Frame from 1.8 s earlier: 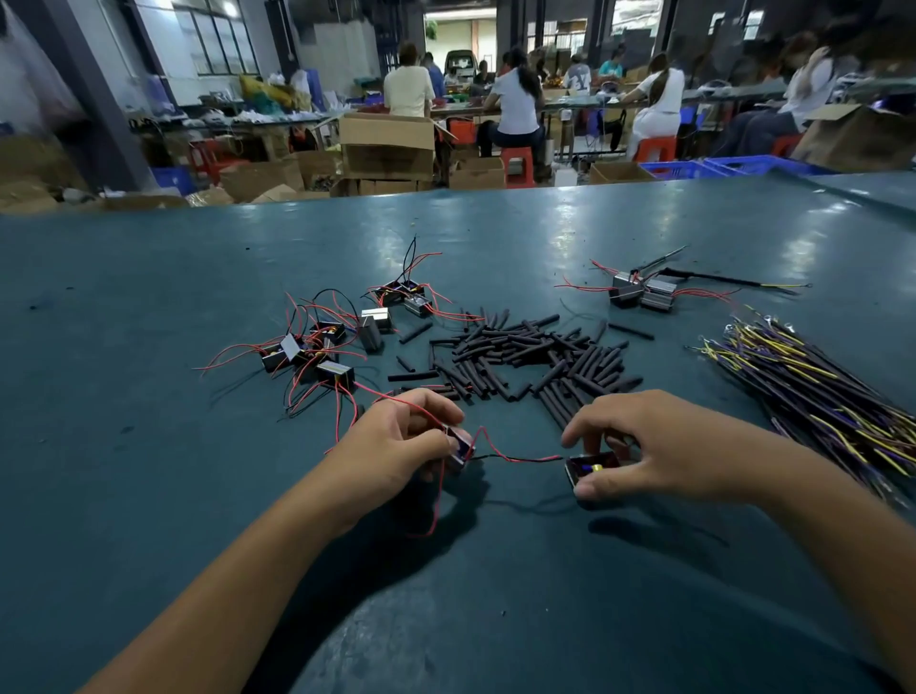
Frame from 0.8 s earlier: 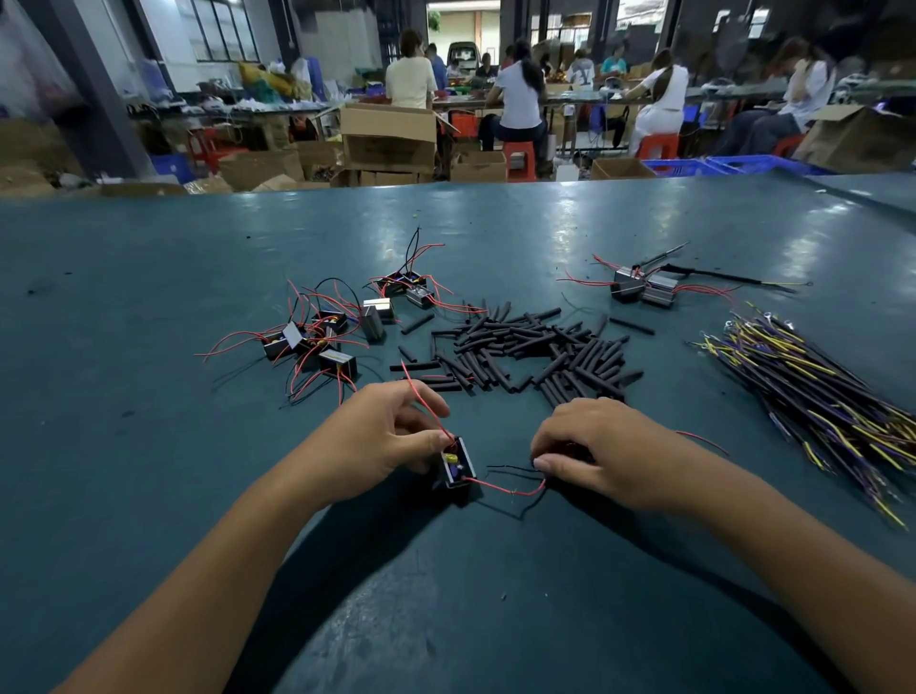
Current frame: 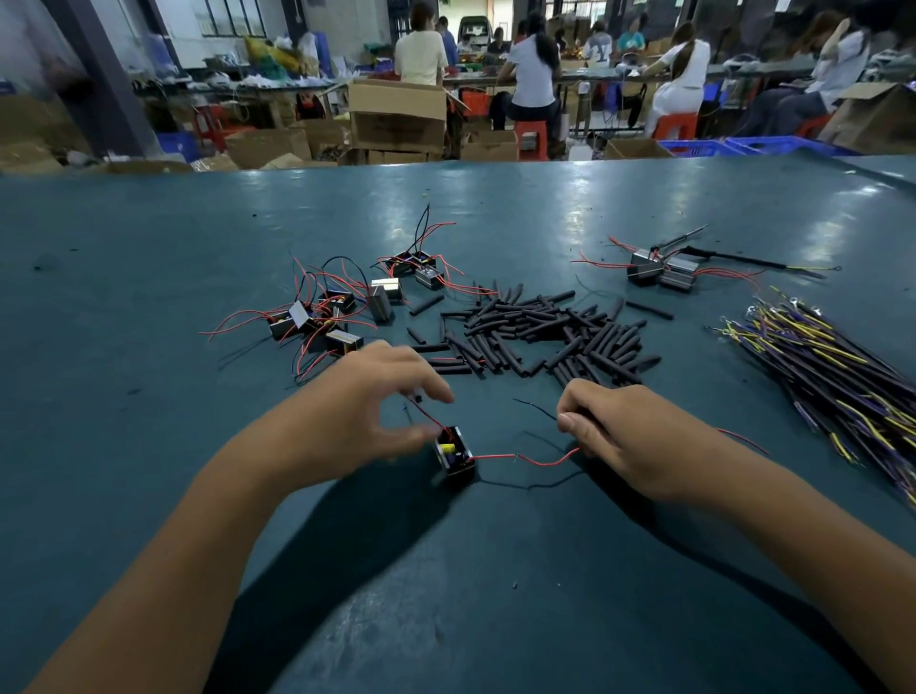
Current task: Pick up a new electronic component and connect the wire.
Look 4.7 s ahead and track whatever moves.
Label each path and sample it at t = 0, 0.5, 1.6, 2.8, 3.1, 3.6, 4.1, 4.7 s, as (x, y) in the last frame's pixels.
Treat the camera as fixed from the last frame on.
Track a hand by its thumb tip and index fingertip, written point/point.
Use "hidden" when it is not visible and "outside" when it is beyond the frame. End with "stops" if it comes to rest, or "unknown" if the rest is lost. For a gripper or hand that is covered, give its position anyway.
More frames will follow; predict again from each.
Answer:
black module with red and black wires: (454, 452) (471, 467) (496, 461) (515, 462) (519, 463) (524, 464) (524, 460) (515, 463)
left hand: (443, 432)/(449, 407) (479, 439)/(474, 439) (526, 426)/(508, 425) (522, 430)/(506, 421) (521, 437)/(508, 431) (524, 436)/(497, 413) (521, 436)/(494, 412) (511, 437)/(515, 420)
right hand: (557, 418)/(571, 431) (550, 419)/(540, 420) (545, 408)/(547, 418) (542, 418)/(529, 426) (529, 415)/(530, 430) (518, 424)/(526, 434) (519, 422)/(523, 430) (516, 438)/(520, 451)

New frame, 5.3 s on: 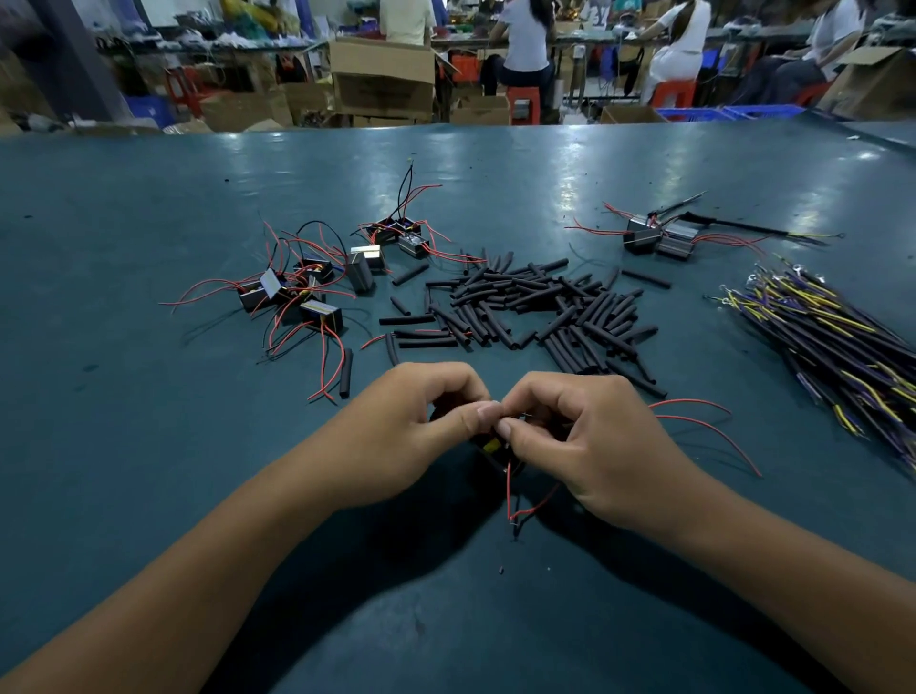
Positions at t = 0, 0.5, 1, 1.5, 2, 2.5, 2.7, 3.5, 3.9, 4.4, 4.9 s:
black module with red and black wires: (497, 449) (496, 446) (496, 446) (503, 438) (512, 431) (504, 449) (503, 449) (510, 439) (522, 430) (526, 422) (504, 445)
left hand: (497, 408)/(488, 432) (472, 411)/(481, 391) (500, 412)/(484, 425) (474, 384)/(483, 403) (482, 393)/(513, 390) (502, 406)/(498, 401) (501, 394)/(484, 396) (470, 398)/(500, 384) (503, 419)/(528, 362) (532, 476)/(521, 342) (493, 396)/(488, 390)
right hand: (499, 427)/(503, 437) (499, 423)/(507, 434) (499, 421)/(508, 434) (509, 405)/(516, 422) (517, 388)/(524, 408) (507, 410)/(513, 423) (503, 414)/(513, 426) (515, 397)/(520, 409) (523, 381)/(527, 398) (525, 373)/(529, 391) (503, 402)/(512, 418)

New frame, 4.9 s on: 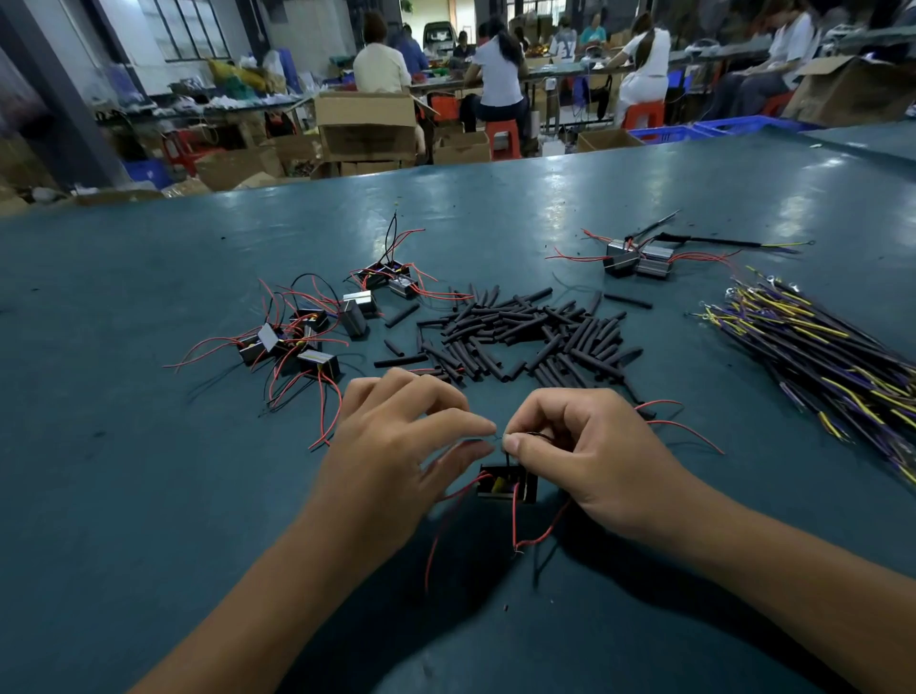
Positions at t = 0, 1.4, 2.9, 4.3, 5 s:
black module with red and black wires: (507, 484) (509, 489) (511, 491) (458, 497) (455, 487)
left hand: (492, 438)/(488, 430) (494, 435)/(487, 456) (494, 446)/(480, 455) (488, 471)/(477, 477) (482, 508)/(486, 485)
right hand: (502, 441)/(513, 457) (503, 447)/(517, 464) (505, 449)/(519, 465) (517, 439)/(533, 454) (507, 504)/(524, 488)

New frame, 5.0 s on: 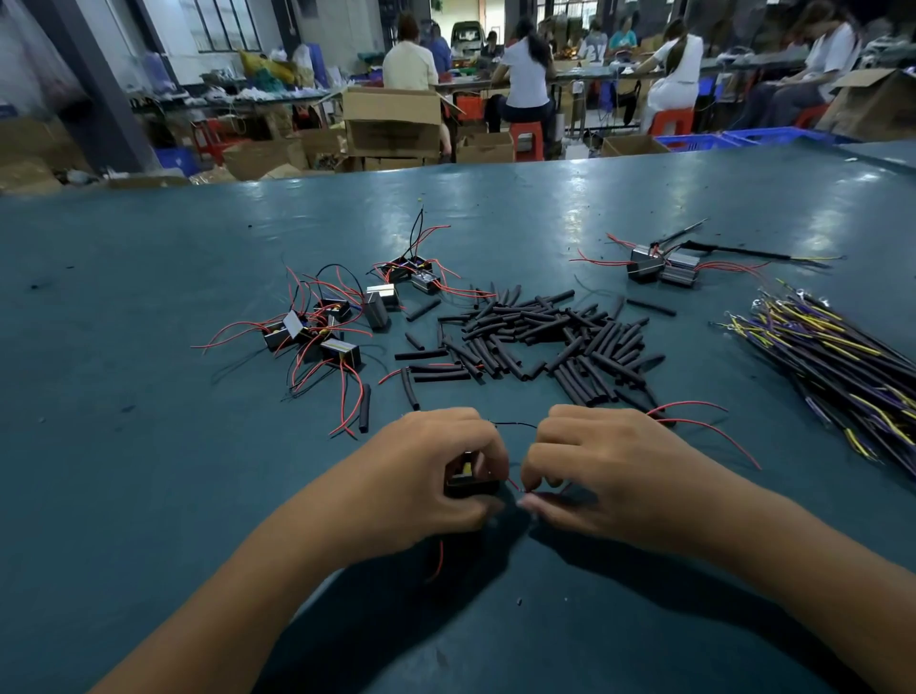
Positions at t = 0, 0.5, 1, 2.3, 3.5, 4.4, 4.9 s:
left hand: (495, 502)/(500, 479) (513, 494)/(508, 469) (519, 479)/(508, 469) (541, 467)/(534, 470) (543, 484)/(532, 499) (539, 485)/(540, 495) (541, 476)/(526, 490)
right hand: (520, 500)/(538, 485) (517, 485)/(540, 475) (531, 462)/(537, 461) (523, 435)/(539, 459) (557, 441)/(541, 453) (549, 435)/(525, 450) (526, 440)/(541, 445)

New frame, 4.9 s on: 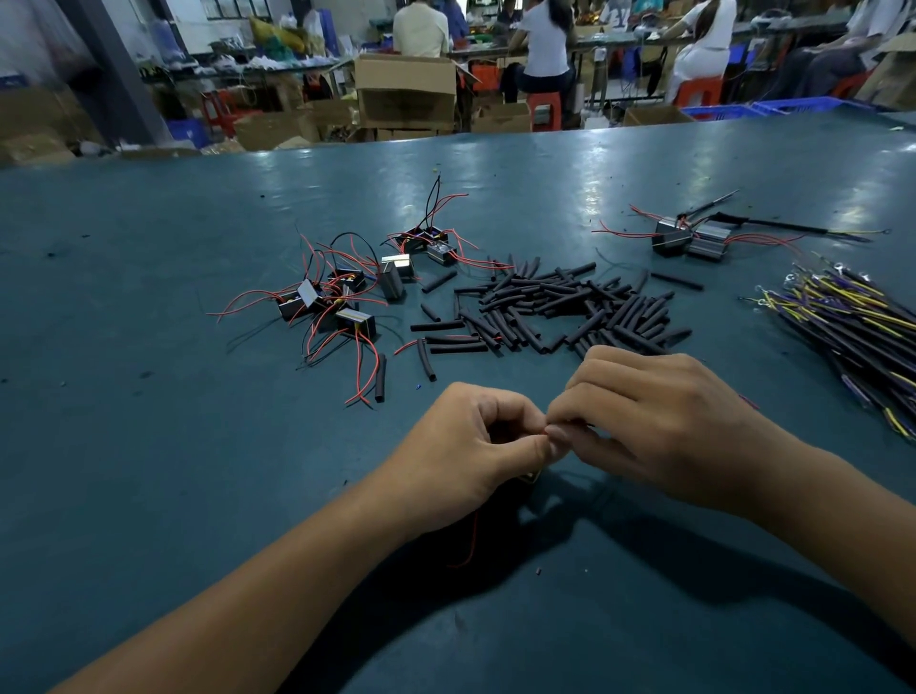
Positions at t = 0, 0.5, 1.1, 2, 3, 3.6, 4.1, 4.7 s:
left hand: (565, 446)/(551, 459) (570, 440)/(564, 454) (570, 450)/(573, 462) (575, 452)/(571, 461) (572, 453)/(570, 462) (574, 462)/(572, 473) (575, 462)/(574, 473) (573, 461)/(555, 475)
right hand: (552, 409)/(566, 415) (559, 418)/(571, 437) (575, 426)/(562, 429) (565, 431)/(598, 459) (565, 425)/(589, 447) (574, 426)/(580, 436) (572, 439)/(583, 442) (574, 442)/(576, 441)

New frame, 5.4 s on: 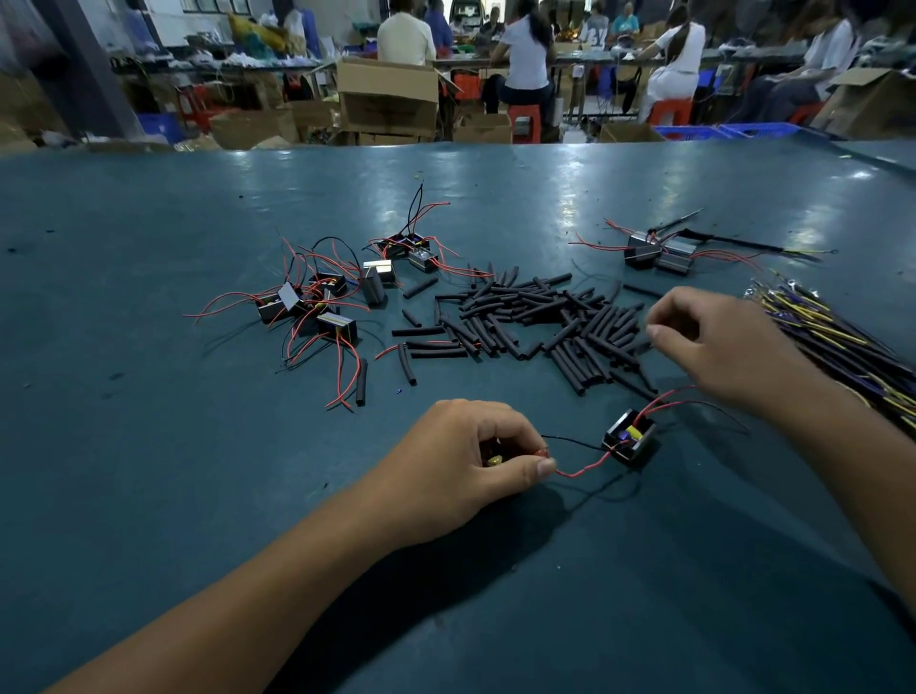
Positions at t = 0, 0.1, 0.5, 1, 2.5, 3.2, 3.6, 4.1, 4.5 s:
black heat-shrink tube: hidden hidden hidden (561, 368) (527, 404) (530, 402) (526, 413) (521, 413) (514, 407)
left hand: (550, 463)/(539, 468) (550, 462)/(539, 466) (541, 447)/(548, 442) (541, 436)/(540, 452) (528, 432)/(515, 425) (523, 435)/(530, 424) (520, 416)/(512, 409) (524, 412)/(516, 416) (516, 409)/(508, 410)
right hand: (646, 332)/(648, 336) (615, 326)/(610, 327) (536, 336)/(533, 333) (561, 369)/(556, 357) (522, 413)/(523, 405) (526, 412)/(534, 401) (523, 431)/(527, 393) (531, 442)/(544, 436) (527, 428)/(537, 432)

